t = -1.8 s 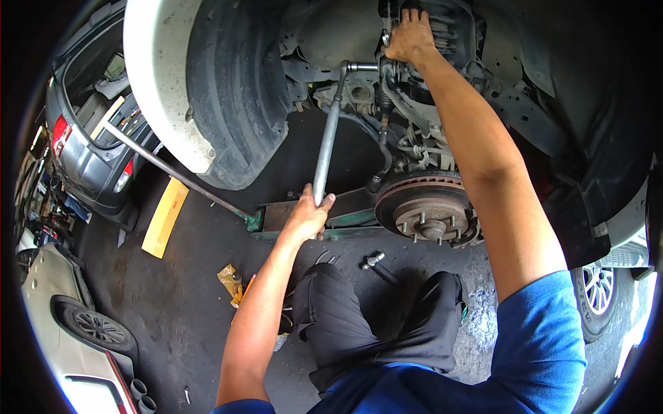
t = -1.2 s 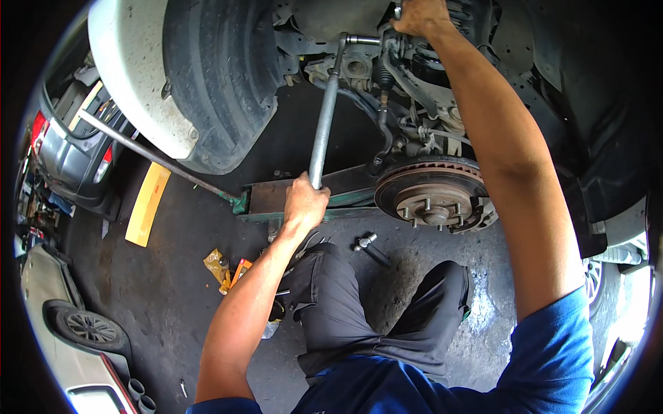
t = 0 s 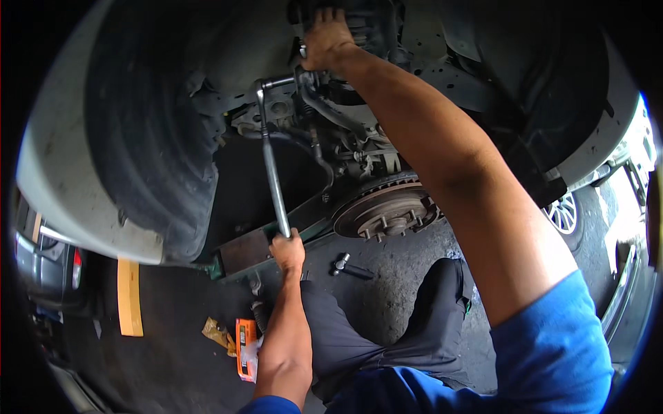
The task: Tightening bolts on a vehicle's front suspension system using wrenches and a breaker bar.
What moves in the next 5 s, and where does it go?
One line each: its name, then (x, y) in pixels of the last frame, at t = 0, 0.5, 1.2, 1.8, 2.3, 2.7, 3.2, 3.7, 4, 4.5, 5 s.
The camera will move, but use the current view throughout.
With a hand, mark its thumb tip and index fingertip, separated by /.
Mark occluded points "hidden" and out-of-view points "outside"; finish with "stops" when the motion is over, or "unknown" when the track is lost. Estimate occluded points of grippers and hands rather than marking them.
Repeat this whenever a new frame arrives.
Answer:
chrome ratchet wrench with socket: (263, 116) (274, 110) (280, 114) (284, 105) (272, 111) (276, 109) (277, 103) (275, 107) (272, 107) (272, 106) (281, 107)
grey metal extension pipe: (277, 191) (285, 184) (291, 185) (294, 179) (284, 184) (287, 179) (262, 184) (280, 182) (278, 181) (278, 179) (288, 180)
silver combination wrench: (302, 50) (317, 43) (321, 50) (331, 36) (312, 43) (316, 42) (317, 42) (315, 42) (314, 39) (314, 37) (325, 40)
left hand: (299, 224)/(295, 234) (300, 219)/(295, 230) (304, 219)/(300, 228) (305, 219)/(300, 228) (301, 216)/(298, 225) (301, 217)/(297, 224) (287, 210)/(272, 222) (295, 231)/(283, 228) (297, 231)/(285, 228) (296, 219)/(294, 236) (301, 222)/(297, 233)
right hand: (314, 58)/(324, 30) (313, 49)/(316, 19) (317, 57)/(331, 31) (310, 48)/(316, 21) (314, 53)/(325, 25) (315, 54)/(327, 29) (318, 50)/(332, 30) (315, 51)/(329, 32) (315, 52)/(328, 31) (314, 51)/(323, 21) (319, 52)/(330, 28)

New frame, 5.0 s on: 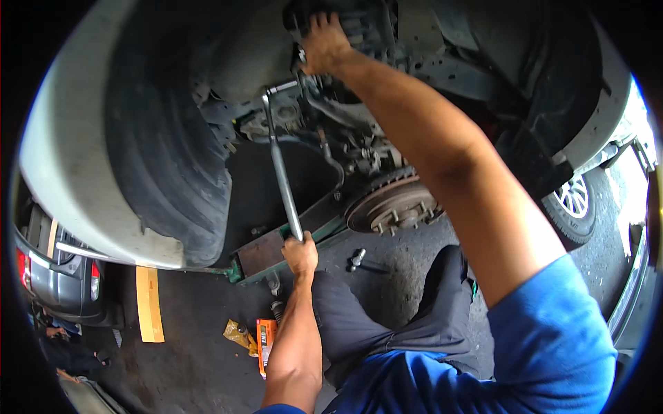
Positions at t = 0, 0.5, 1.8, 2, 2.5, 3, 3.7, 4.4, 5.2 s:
chrome ratchet wrench with socket: (270, 124) (263, 127) (265, 130) (267, 127) (264, 129) (262, 186) (323, 373) (382, 366) (453, 146)
grey metal extension pipe: (286, 194) (281, 200) (284, 200) (285, 193) (290, 213) (295, 290) (376, 407) (454, 401) (484, 218)
silver combination wrench: (301, 55) (293, 60) (290, 62) (294, 59) (296, 55) (298, 53) (291, 89) (369, 271) hidden
left hand: (303, 233)/(301, 243) (301, 232)/(299, 243) (304, 230)/(302, 240) (306, 220)/(291, 225) (272, 127)/(275, 139) (272, 193)/(275, 206) (339, 377)/(343, 377) (397, 366)/(402, 368) (484, 165)/(481, 166)
right hand: (297, 68)/(305, 42) (296, 69)/(300, 44) (294, 70)/(304, 44) (295, 68)/(307, 41) (295, 66)/(305, 39) (297, 68)/(308, 46) (295, 116)/(291, 114) (373, 282)/(383, 267) (477, 265)/(468, 253)

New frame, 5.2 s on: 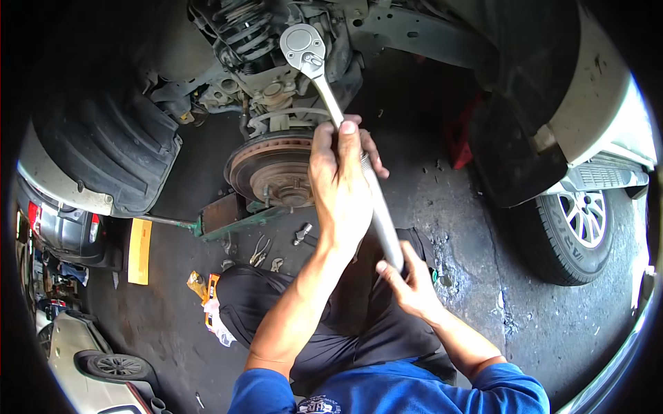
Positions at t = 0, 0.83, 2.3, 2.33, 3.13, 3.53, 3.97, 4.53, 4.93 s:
chrome ratchet wrench with socket: (331, 106) (401, 43) (373, 26) (374, 26) (381, 49) (374, 54) (379, 55) (380, 56) (391, 54)
grey metal extension pipe: (380, 212) (430, 129) (385, 90) (386, 91) (385, 102) (379, 106) (384, 109) (386, 115) (398, 117)
left hand: (347, 127)/(364, 132) (413, 49)/(402, 26) (363, 25)/(372, 9) (363, 26)/(372, 10) (366, 29)/(377, 9) (361, 27)/(373, 10) (360, 25)/(369, 9) (364, 23)/(377, 16) (368, 21)/(381, 13)
right hand: (376, 275)/(379, 255) (424, 136)/(422, 139) (382, 87)/(375, 92) (380, 92)/(376, 95) (376, 116)/(382, 118) (371, 130)/(377, 140) (372, 135)/(381, 147) (381, 145)/(384, 153) (386, 148)/(388, 155)

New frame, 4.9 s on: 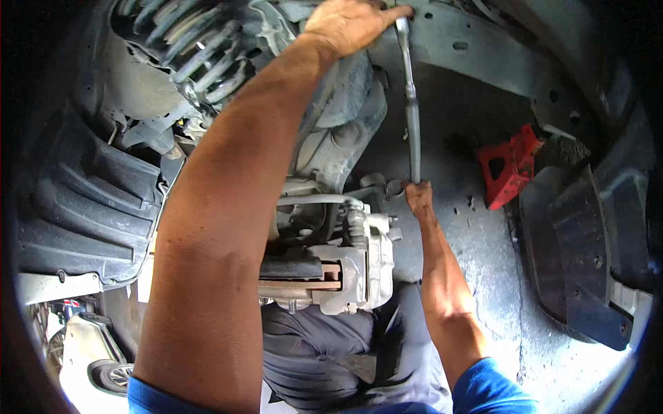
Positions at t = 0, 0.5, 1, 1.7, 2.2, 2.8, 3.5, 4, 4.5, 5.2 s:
chrome ratchet wrench with socket: (407, 64) (408, 65) (446, 115) (185, 325) (173, 364) (224, 335) (251, 261) (257, 206) (268, 203) (249, 194)
grey metal extension pipe: (414, 145) (414, 137) (445, 172) (282, 321) (319, 298) (320, 311) (322, 336) stops
left hand: (374, 17)/(392, 5) (380, 32)/(407, 7) (429, 106)/(455, 68) (171, 378)/(162, 366) (173, 354)/(167, 354) (191, 325)/(180, 317) (223, 213)/(232, 209) (244, 162)/(246, 153) (252, 152)/(263, 151) (262, 197)/(248, 173)
right hand: (398, 181)/(401, 189) (401, 164)/(405, 174) (426, 193)/(434, 202) (319, 339)/(335, 325) (339, 312)/(354, 295) (252, 348)/(262, 336) (284, 174)/(355, 145) (310, 180)/(331, 185) (314, 182)/(330, 183) (315, 183)/(329, 193)

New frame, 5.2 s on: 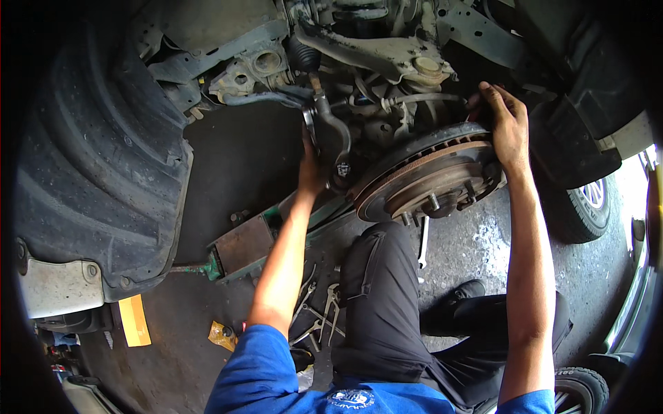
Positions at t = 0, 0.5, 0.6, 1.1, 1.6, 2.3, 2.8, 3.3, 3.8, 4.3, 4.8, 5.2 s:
chrome ratchet wrench with socket: (314, 145) (318, 154) (314, 153) (302, 143) (311, 141) (292, 140) (294, 147) (309, 143) (329, 145) (324, 147) (311, 149) (313, 146)
left hand: (334, 145)/(311, 124) (323, 149)/(308, 125) (325, 157)/(307, 129) (318, 150)/(300, 133) (322, 155)/(308, 132) (311, 142)/(301, 132) (310, 146)/(295, 131) (319, 139)/(307, 131) (320, 126)/(312, 127) (319, 134)/(311, 132) (321, 138)/(305, 128) (322, 144)/(306, 133)
right hand: (487, 86)/(475, 102) (487, 86)/(476, 103) (483, 86)/(472, 104) (500, 84)/(487, 91) (468, 104)/(470, 106) (476, 105)/(465, 103) (471, 104)/(463, 102) (480, 108)/(468, 109) (486, 103)/(474, 102) (484, 102)/(473, 101) (482, 102)/(471, 102) (479, 103)/(466, 103)

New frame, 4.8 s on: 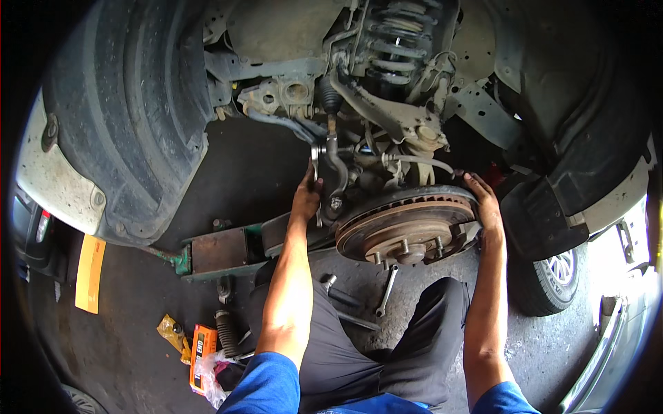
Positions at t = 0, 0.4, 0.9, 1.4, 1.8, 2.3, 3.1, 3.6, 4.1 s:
chrome ratchet wrench with socket: (316, 181) (319, 179) (325, 184) (321, 183) (327, 176) (324, 175) (323, 182) (320, 181) (334, 184)
left hand: (328, 174)/(316, 162) (327, 179)/(316, 166) (336, 174)/(327, 168) (328, 179)/(317, 168) (332, 169)/(321, 159) (328, 172)/(317, 155) (332, 169)/(323, 165) (331, 173)/(322, 157) (338, 165)/(332, 159)
right hand: (472, 176)/(464, 174) (470, 176)/(459, 175) (482, 180)/(472, 180) (477, 176)/(466, 177) (481, 177)/(470, 174) (480, 174)/(468, 174) (480, 177)/(469, 175) (482, 174)/(469, 171) (488, 175)/(478, 174)

